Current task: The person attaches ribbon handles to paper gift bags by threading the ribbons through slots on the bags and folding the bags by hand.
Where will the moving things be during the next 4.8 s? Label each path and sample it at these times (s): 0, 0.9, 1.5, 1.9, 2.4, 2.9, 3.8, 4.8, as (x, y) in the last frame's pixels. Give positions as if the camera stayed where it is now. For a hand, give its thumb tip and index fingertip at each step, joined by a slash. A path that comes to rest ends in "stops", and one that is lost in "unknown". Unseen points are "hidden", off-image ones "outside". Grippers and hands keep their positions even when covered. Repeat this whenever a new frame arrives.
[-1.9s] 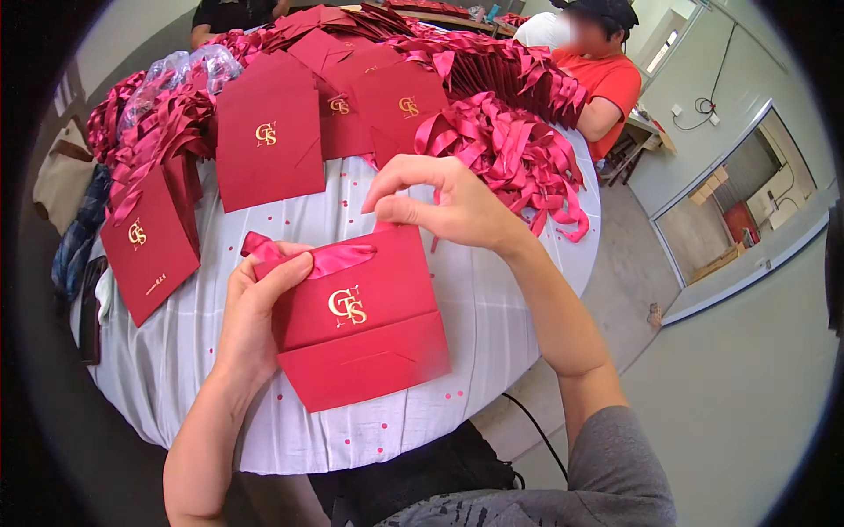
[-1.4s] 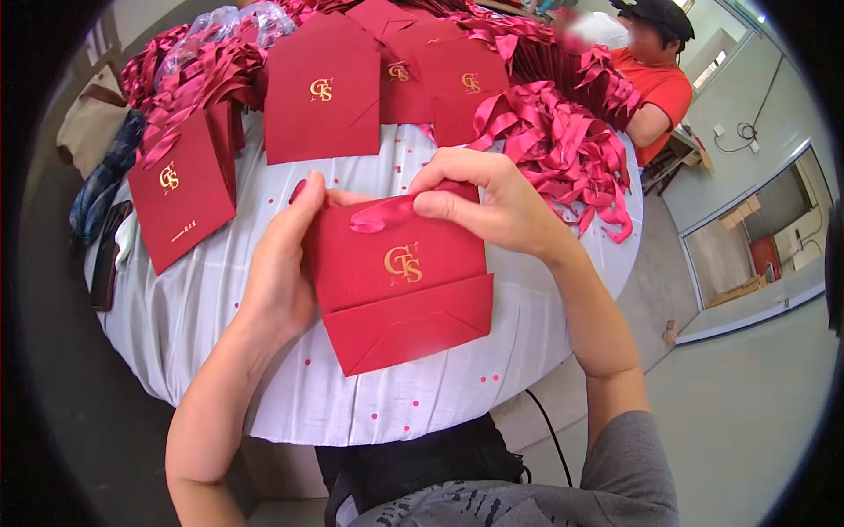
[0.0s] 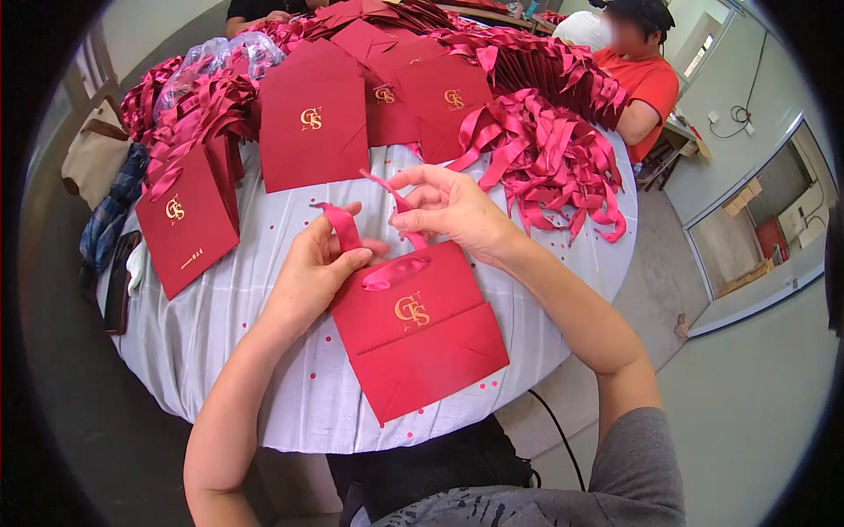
red paper gift bag with gold logo: (417, 327) (439, 356) (434, 351) (418, 337) (414, 339) (419, 225) (375, 291) (402, 319)
pink satin ribbon: (393, 273) (403, 228) (399, 229) (386, 285) (395, 274) (362, 182) (288, 218) (328, 217)
left hand: (366, 247)/(359, 206) (452, 347)/(452, 275) (432, 320)/(444, 266) (374, 269)/(366, 260) (378, 281)/(364, 272) (345, 188)/(334, 192) (302, 256)/(319, 247) (348, 261)/(350, 246)
right hand: (397, 219)/(390, 193) (398, 213)/(397, 178) (393, 203)/(396, 164) (402, 264)/(409, 249) (397, 265)/(405, 253) (472, 140)/(434, 197) (359, 205)/(338, 177) (386, 241)/(393, 240)

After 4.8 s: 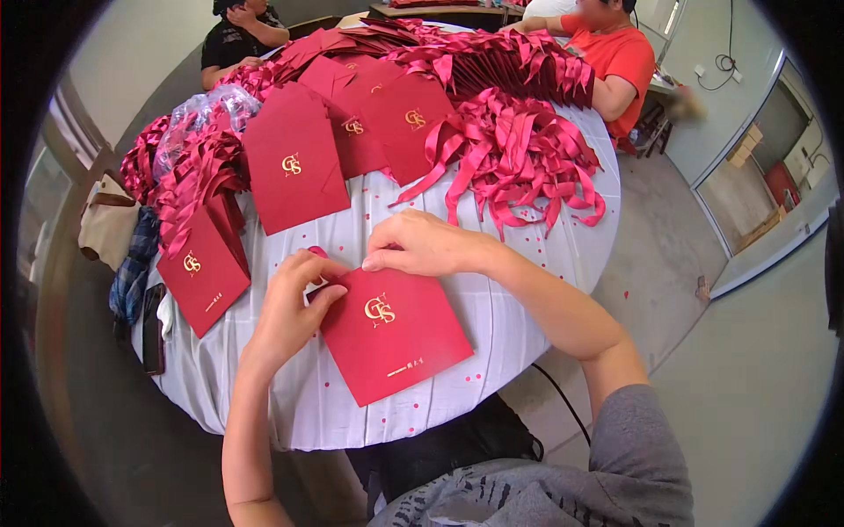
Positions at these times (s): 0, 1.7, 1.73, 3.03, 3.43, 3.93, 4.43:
red paper gift bag with gold logo: (393, 329) (338, 270) (339, 269) (338, 293) (339, 303) (319, 254) (321, 255)
pink satin ribbon: (316, 253) (349, 182) (344, 183) hidden (278, 232) (268, 228) (273, 228)
pink satin ribbon: hidden (456, 226) (453, 224) (339, 245) (353, 249) (356, 263) (356, 264)
left hand: (339, 288)/(338, 274) (276, 265)/(275, 247) (276, 264)/(274, 246) (284, 260)/(297, 252) (299, 269)/(292, 249) (301, 270)/(299, 253) (305, 266)/(298, 254)
right hand: (369, 265)/(378, 261) (463, 230)/(464, 217) (459, 231)/(461, 217) (325, 250)/(332, 251) (330, 258)/(342, 256) (332, 266)/(346, 264) (326, 263)/(343, 257)

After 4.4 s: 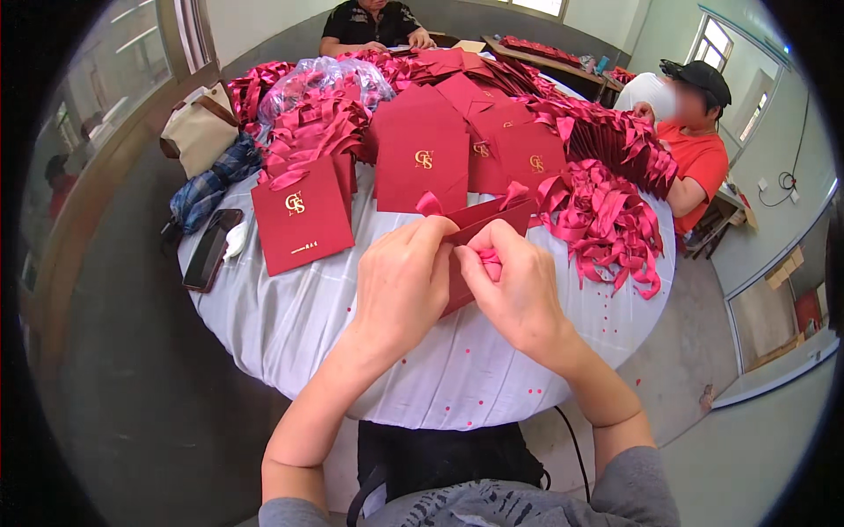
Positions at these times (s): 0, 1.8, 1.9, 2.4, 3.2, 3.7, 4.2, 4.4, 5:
red paper gift bag with gold logo: (464, 244) (467, 275) (468, 274) (477, 269) (489, 290) (504, 291) (528, 279) (524, 276) (516, 282)
pink satin ribbon: (430, 204) (432, 214) (434, 213) (437, 219) (451, 224) (446, 235) (467, 249) (459, 250) (454, 242)
pink satin ribbon: (489, 262) (493, 267) (494, 266) (490, 276) (499, 342) (505, 346) (522, 313) (517, 299) (518, 293)
left hand: (444, 248)/(445, 236) (443, 254)/(445, 237) (444, 255)/(446, 237) (451, 261)/(461, 245) (460, 272)/(462, 247) (469, 284)/(475, 266) (489, 302)/(505, 281) (483, 301)/(509, 274) (475, 285)/(485, 258)
right hand: (463, 252)/(479, 253) (468, 256)/(483, 263) (469, 257)/(484, 263) (473, 260)/(485, 260) (479, 255)/(484, 252) (478, 259)/(480, 257) (464, 196)/(458, 198) (439, 170)/(432, 177) (449, 140)/(444, 143)

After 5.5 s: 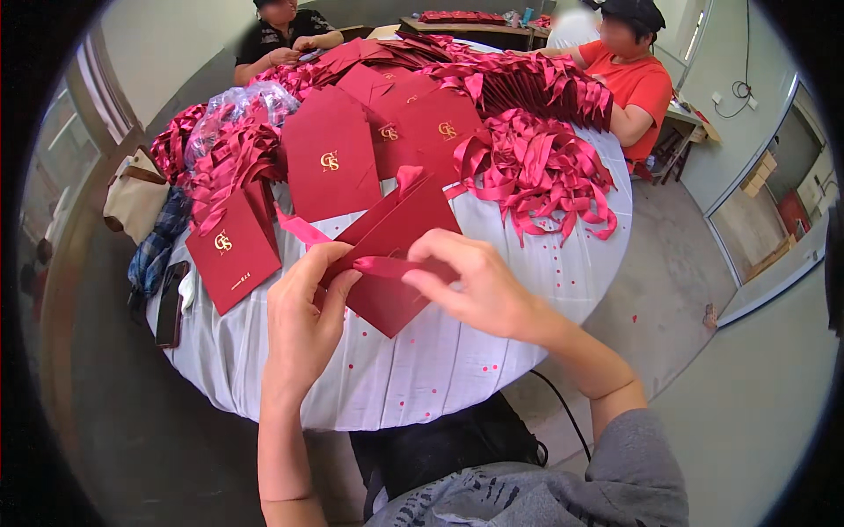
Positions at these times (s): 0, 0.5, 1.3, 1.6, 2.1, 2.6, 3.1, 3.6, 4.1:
red paper gift bag with gold logo: (396, 257) (393, 270) (413, 270) (402, 266) (397, 270) (401, 268) (403, 272) (417, 266) (427, 263)
pink satin ribbon: (409, 178) (426, 198) (430, 197) (422, 188) (410, 182) (419, 184) (420, 187) (433, 197) (435, 199)
pink satin ribbon: (389, 267) (446, 256) (471, 248) (457, 289) (426, 293) (414, 289) (418, 293) (438, 308) (440, 299)
left hand: (348, 272)/(344, 252) (348, 255)/(337, 256) (390, 236)/(391, 221) (382, 224)/(387, 210) (380, 223)/(383, 209) (386, 226)/(389, 211) (395, 233)/(399, 217) (413, 245)/(418, 226) (417, 246)/(424, 226)
right hand: (414, 278)/(420, 267) (538, 254)/(540, 248) (575, 217)/(564, 214) (491, 238)/(464, 229) (453, 235)/(423, 230) (437, 242)/(418, 268) (428, 242)/(431, 279) (427, 249)/(441, 275) (436, 246)/(447, 264)

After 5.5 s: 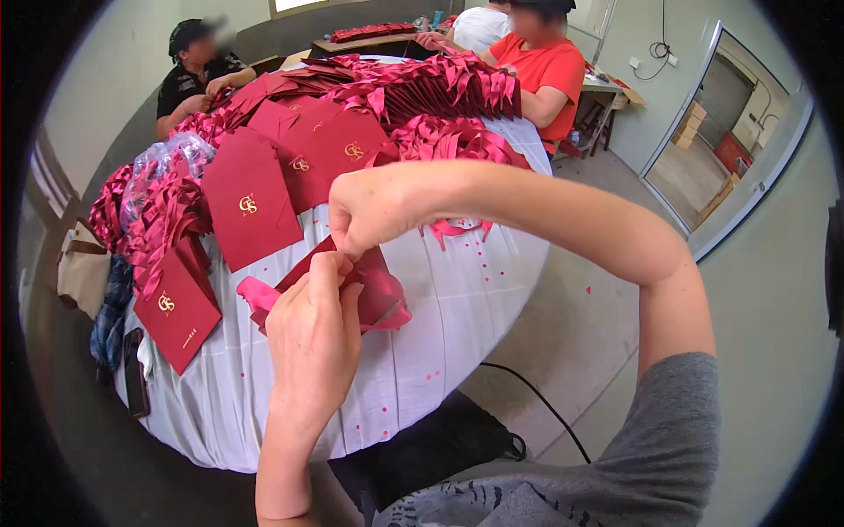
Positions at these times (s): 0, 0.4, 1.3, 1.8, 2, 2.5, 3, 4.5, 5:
red paper gift bag with gold logo: (359, 287) (360, 281) (363, 286) (365, 284) (361, 283) (362, 282) (357, 288) (356, 306) (355, 312)
pink satin ribbon: (261, 314) (258, 311) (260, 299) (262, 298) (262, 301) (267, 303) (263, 307) (296, 260) (278, 257)
pink satin ribbon: (385, 300) (357, 269) (353, 231) (356, 223) (356, 236) (343, 235) (366, 196) (348, 264) (318, 271)
left hand: (348, 283)/(342, 264) (343, 282)/(338, 268) (349, 287)/(344, 272) (354, 281)/(347, 285) (355, 282)/(344, 290) (360, 284)/(348, 292) (361, 286)/(350, 293) (313, 278)/(321, 269) (325, 279)/(283, 239)
right hand: (355, 256)/(360, 256) (323, 188)/(329, 202) (356, 219)/(332, 216) (348, 230)/(364, 216) (366, 201)/(381, 211) (351, 229)/(337, 235) (371, 149)/(350, 158) (378, 192)/(402, 229) (292, 269)/(288, 247)

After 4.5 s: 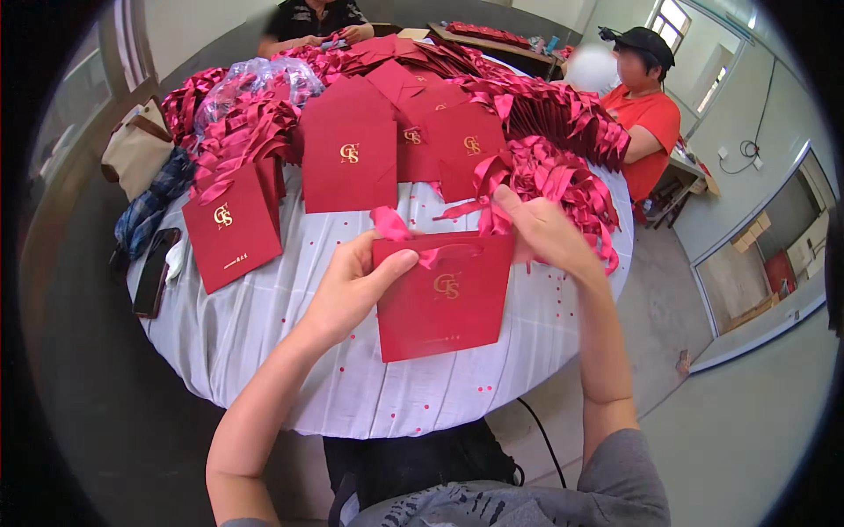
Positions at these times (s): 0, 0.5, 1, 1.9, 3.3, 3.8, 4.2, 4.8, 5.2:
red paper gift bag with gold logo: (443, 296) (438, 302) (448, 312) (444, 298) (240, 239) stops
pink satin ribbon: (393, 227) (377, 217) (371, 234) (365, 229) hidden hidden hidden hidden hidden
pink satin ribbon: (446, 252) (414, 247) (403, 249) (432, 245) hidden hidden hidden hidden hidden
left hand: (411, 252)/(416, 246) (419, 257)/(384, 200) (422, 271)/(407, 233) (406, 252)/(400, 222) (217, 365)/(226, 344) (219, 415)/(225, 400) (215, 415)/(221, 400) (230, 352)/(232, 329) (282, 309)/(277, 274)
right hand: (500, 195)/(503, 237) (390, 235)/(392, 211) (378, 227)/(378, 220) (487, 202)/(466, 229) (504, 331)/(497, 325) (511, 333)/(506, 331) (510, 330)/(507, 328) (489, 329)/(493, 328) (474, 331)/(475, 326)

